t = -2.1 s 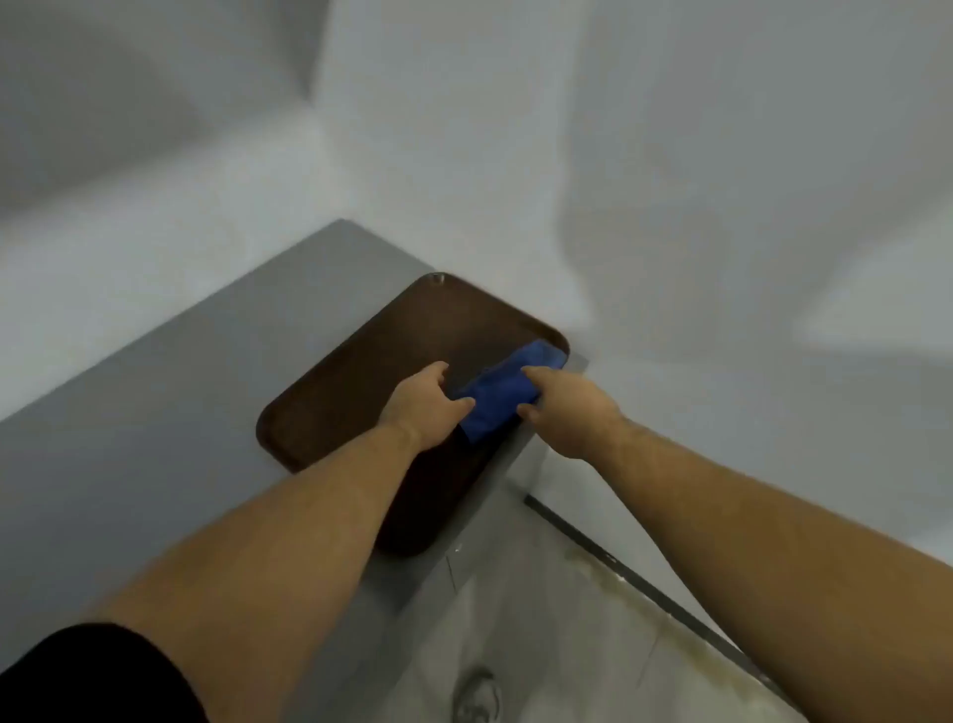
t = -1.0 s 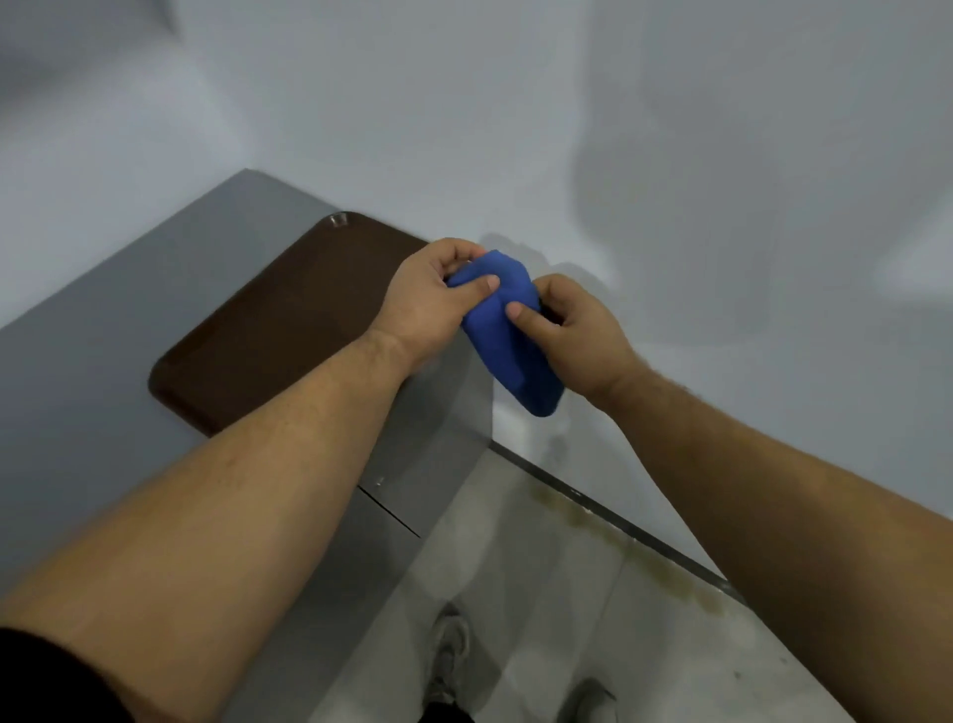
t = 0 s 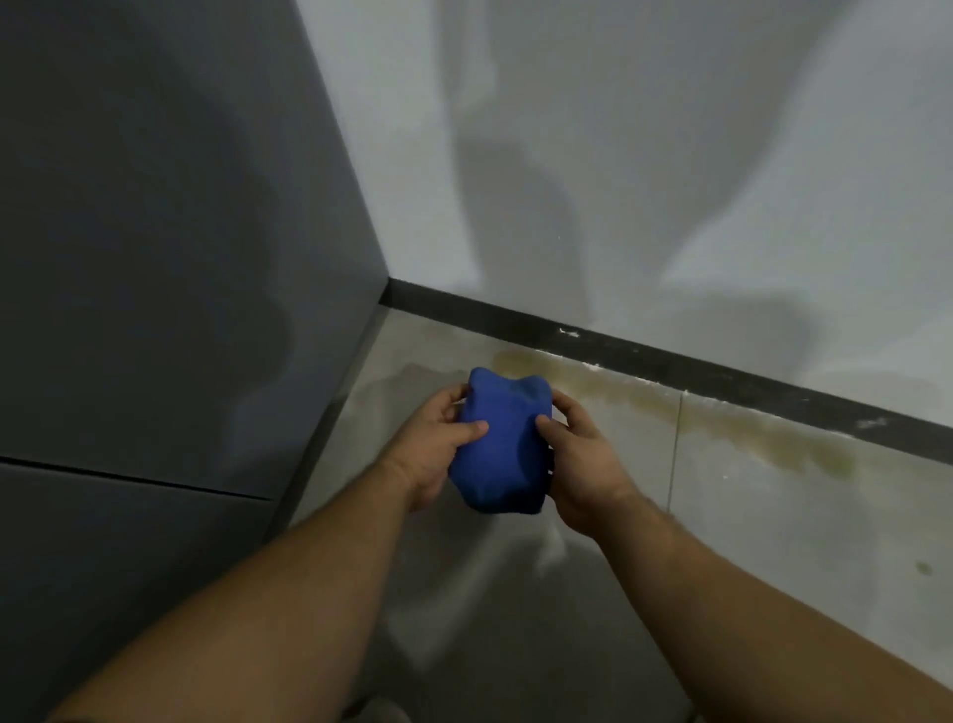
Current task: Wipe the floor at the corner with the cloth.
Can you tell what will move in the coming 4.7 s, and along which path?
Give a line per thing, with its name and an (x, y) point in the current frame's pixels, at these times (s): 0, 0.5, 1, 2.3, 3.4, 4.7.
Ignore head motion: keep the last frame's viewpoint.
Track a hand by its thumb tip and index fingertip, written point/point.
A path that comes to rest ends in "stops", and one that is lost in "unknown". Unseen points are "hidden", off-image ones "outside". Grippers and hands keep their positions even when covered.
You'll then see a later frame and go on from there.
blue cloth: (503, 441) (521, 424) (522, 417) (522, 401) (561, 411) (602, 402)
left hand: (488, 427)/(479, 392) (493, 420)/(490, 389) (451, 405)/(463, 387) (457, 407)/(452, 381) (505, 406)/(508, 378) (512, 408)/(514, 378)
right hand: (538, 416)/(543, 391) (560, 430)/(573, 393) (483, 425)/(500, 387) (498, 415)/(502, 379) (539, 419)/(548, 383) (584, 400)/(607, 377)

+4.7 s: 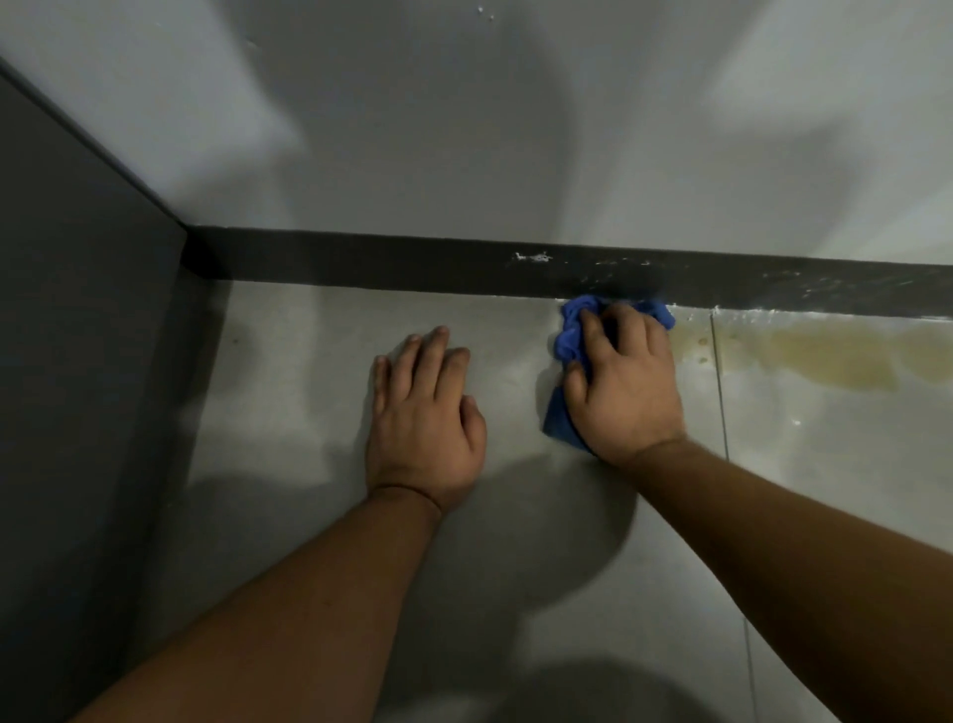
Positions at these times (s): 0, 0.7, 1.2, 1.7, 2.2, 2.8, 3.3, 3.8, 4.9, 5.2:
blue cloth: (599, 355) (517, 344) (629, 392) (653, 395) (692, 383) (676, 367) (693, 385) (767, 391) (736, 342) (765, 345)
left hand: (466, 400)/(457, 350) (462, 400)/(455, 351) (469, 399)/(458, 351) (571, 387)/(548, 338) (580, 396)/(565, 350) (576, 394)/(565, 346) (576, 395)/(568, 347) (591, 398)/(578, 352) (677, 376)/(669, 328) (675, 374)/(668, 326)
right hand: (571, 359)/(596, 314) (493, 355)/(494, 308) (611, 419)/(606, 356) (637, 421)/(631, 358) (677, 397)/(688, 339) (659, 376)/(670, 325) (675, 401)/(683, 344) (750, 396)/(761, 347) (720, 353)/(717, 308) (756, 348)/(758, 305)

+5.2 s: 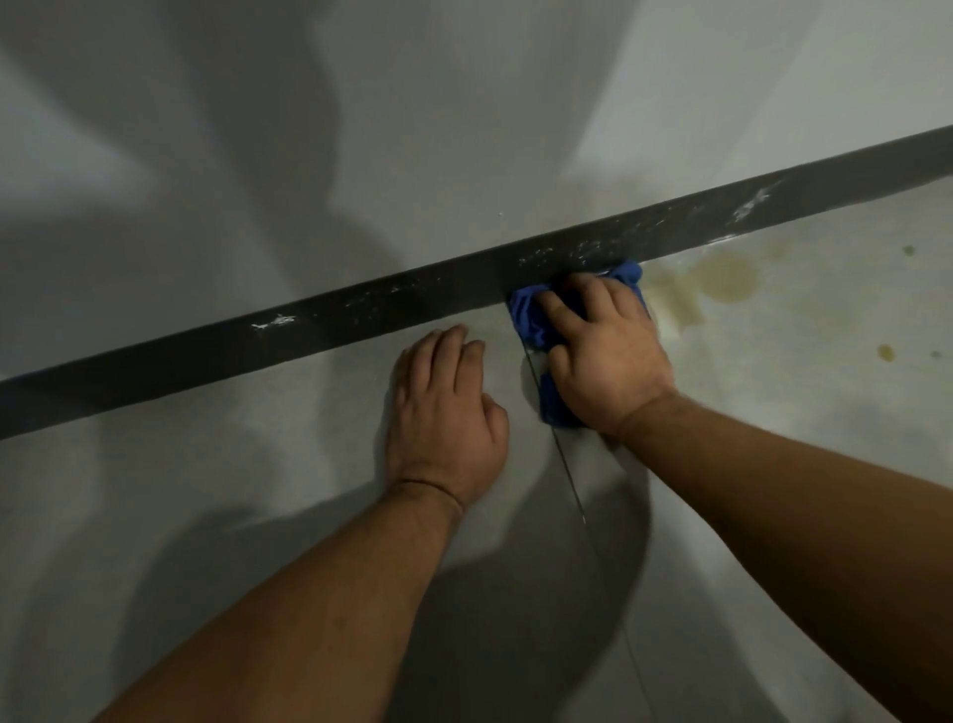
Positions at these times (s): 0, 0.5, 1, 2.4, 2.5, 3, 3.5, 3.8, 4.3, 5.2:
blue cloth: (566, 331) (594, 323) (599, 318) (709, 331) (707, 305) (769, 298) (908, 323) (860, 274) (806, 272) (695, 304)
left hand: (480, 395)/(469, 344) (485, 394)/(474, 344) (564, 381)/(553, 335) (561, 385)/(553, 335) (573, 383)/(562, 334) (642, 379)/(633, 328) (638, 380)/(631, 330) (635, 381)/(628, 330) (636, 379)/(630, 327) (644, 381)/(633, 323)
right hand: (553, 340)/(552, 292) (581, 342)/(577, 288) (586, 346)/(565, 299) (676, 338)/(686, 290) (686, 314)/(690, 266) (763, 305)/(759, 263) (889, 314)/(916, 276) (839, 270)/(859, 232) (788, 266)/(801, 231) (692, 314)/(677, 272)

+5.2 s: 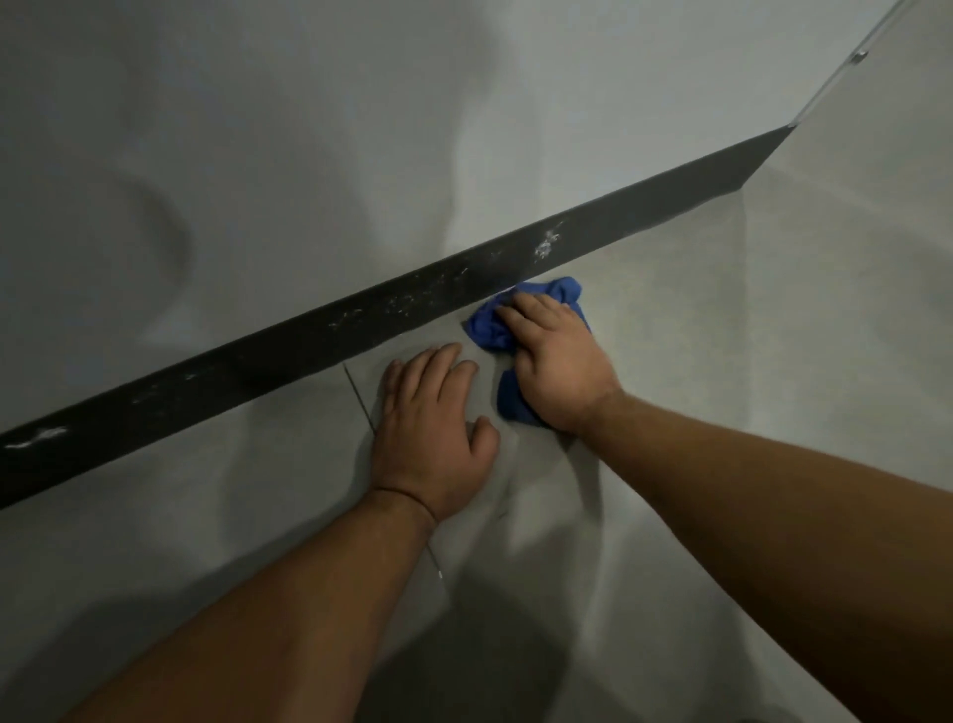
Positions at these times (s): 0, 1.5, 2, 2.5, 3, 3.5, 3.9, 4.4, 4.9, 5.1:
blue cloth: (524, 337) (481, 303) (536, 289) (463, 360) (466, 321) (397, 358) (335, 376) (423, 372) (373, 360) (310, 394)
left hand: (480, 421)/(468, 365) (381, 475)/(364, 425) (381, 476)/(366, 425) (376, 484)/(364, 426) (232, 532)/(221, 476) (233, 533)/(222, 476) (235, 532)/(224, 473) (230, 534)/(218, 471) (108, 560)/(96, 500) (99, 585)/(82, 525)
right hand: (521, 348)/(505, 310) (515, 286)/(516, 261) (560, 263)/(558, 231) (464, 308)/(473, 296) (485, 287)/(493, 259) (422, 322)/(425, 309) (366, 339)/(355, 315) (420, 327)/(436, 310) (370, 375)/(368, 341) (314, 407)/(294, 379)

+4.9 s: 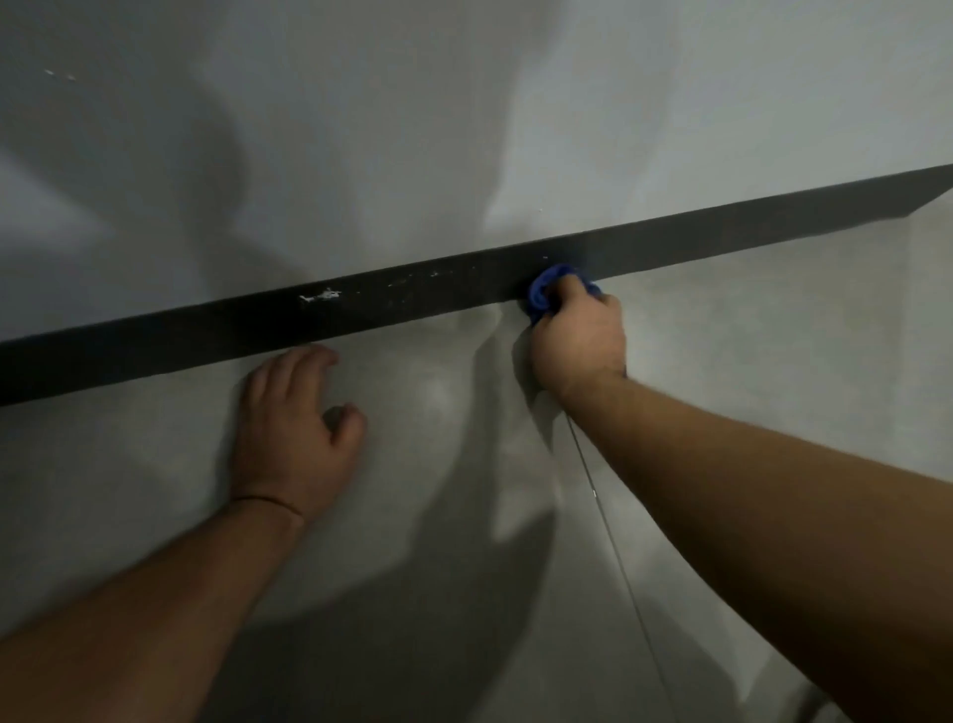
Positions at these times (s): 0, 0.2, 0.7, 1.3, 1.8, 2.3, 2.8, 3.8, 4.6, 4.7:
blue cloth: (557, 300) (504, 316) (508, 319) (454, 330) (429, 336) (365, 358) (340, 358) (352, 383) (346, 357) (292, 346)
left hand: (343, 409)/(327, 363) (326, 429)/(309, 382) (326, 431)/(308, 383) (330, 428)/(312, 381) (330, 427)/(311, 379) (335, 423)/(298, 369) (314, 429)/(290, 387) (222, 454)/(201, 410) (229, 450)/(202, 407) (230, 453)/(202, 410)
right hand: (555, 311)/(554, 283) (506, 327)/(491, 301) (539, 284)/(544, 269) (476, 287)/(475, 275) (446, 287)/(451, 274) (368, 302)/(372, 293) (337, 341)/(328, 308) (361, 410)/(339, 365) (331, 399)/(306, 386) (264, 392)/(251, 387)

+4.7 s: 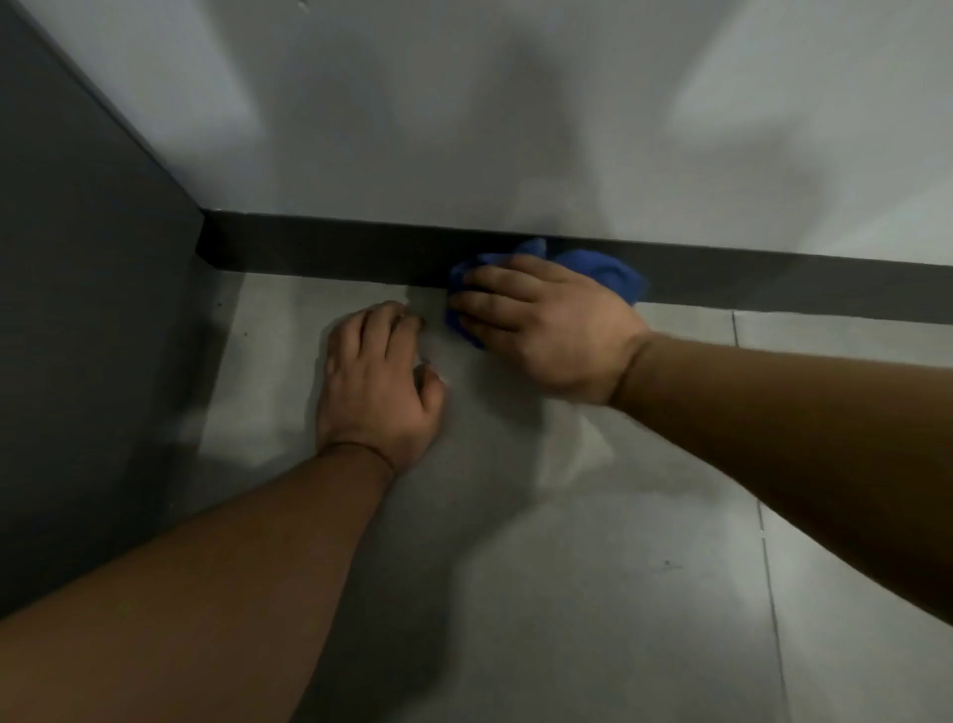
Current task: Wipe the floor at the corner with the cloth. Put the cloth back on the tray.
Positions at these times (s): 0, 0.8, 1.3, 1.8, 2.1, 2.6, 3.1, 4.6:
blue cloth: (529, 291) (501, 321) (666, 327) (816, 332) (667, 336) (514, 383) (535, 449) hidden
left hand: (425, 372)/(406, 325) (428, 371)/(410, 324) (431, 369)/(413, 323) (430, 368)/(410, 323) (426, 370)/(410, 323) (408, 360)/(408, 323) (516, 379)/(514, 344) unknown
right hand: (496, 327)/(473, 318) (484, 333)/(456, 295) (677, 349)/(657, 313) (823, 363)/(821, 319) (659, 352)/(648, 311) (492, 417)/(458, 370) (571, 463)/(530, 422) unknown

